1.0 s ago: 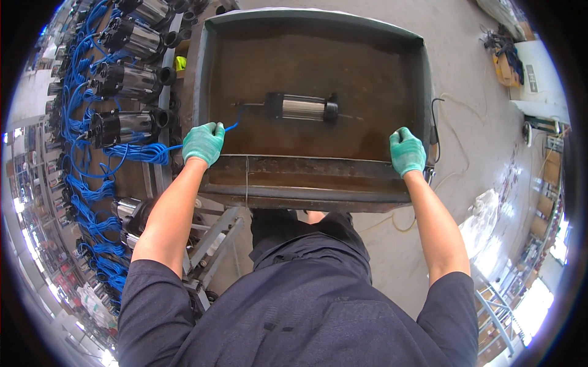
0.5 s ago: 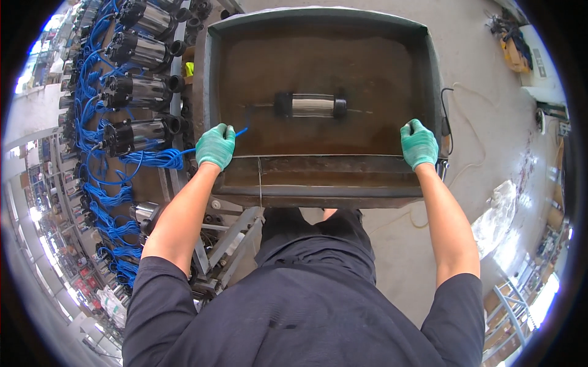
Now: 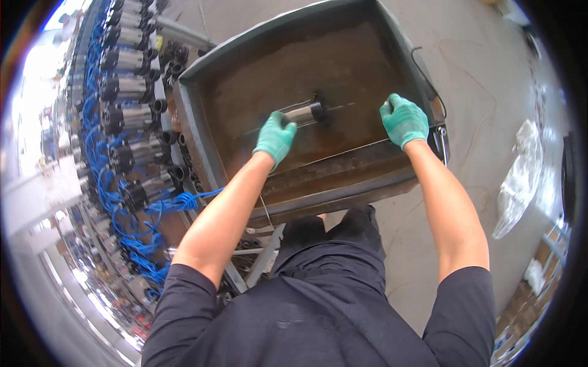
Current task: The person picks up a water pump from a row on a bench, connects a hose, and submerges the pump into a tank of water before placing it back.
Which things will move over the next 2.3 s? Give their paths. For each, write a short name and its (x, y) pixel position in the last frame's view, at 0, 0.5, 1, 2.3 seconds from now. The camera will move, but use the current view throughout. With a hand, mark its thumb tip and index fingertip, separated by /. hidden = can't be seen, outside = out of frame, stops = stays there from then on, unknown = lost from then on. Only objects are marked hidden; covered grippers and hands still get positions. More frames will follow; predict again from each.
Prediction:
steel and black water pump: (300, 116) (304, 110) (290, 123) (287, 126)
left hand: (290, 123)/(284, 119) (315, 110)/(308, 109) (297, 126)/(291, 125) (298, 130)/(290, 130)

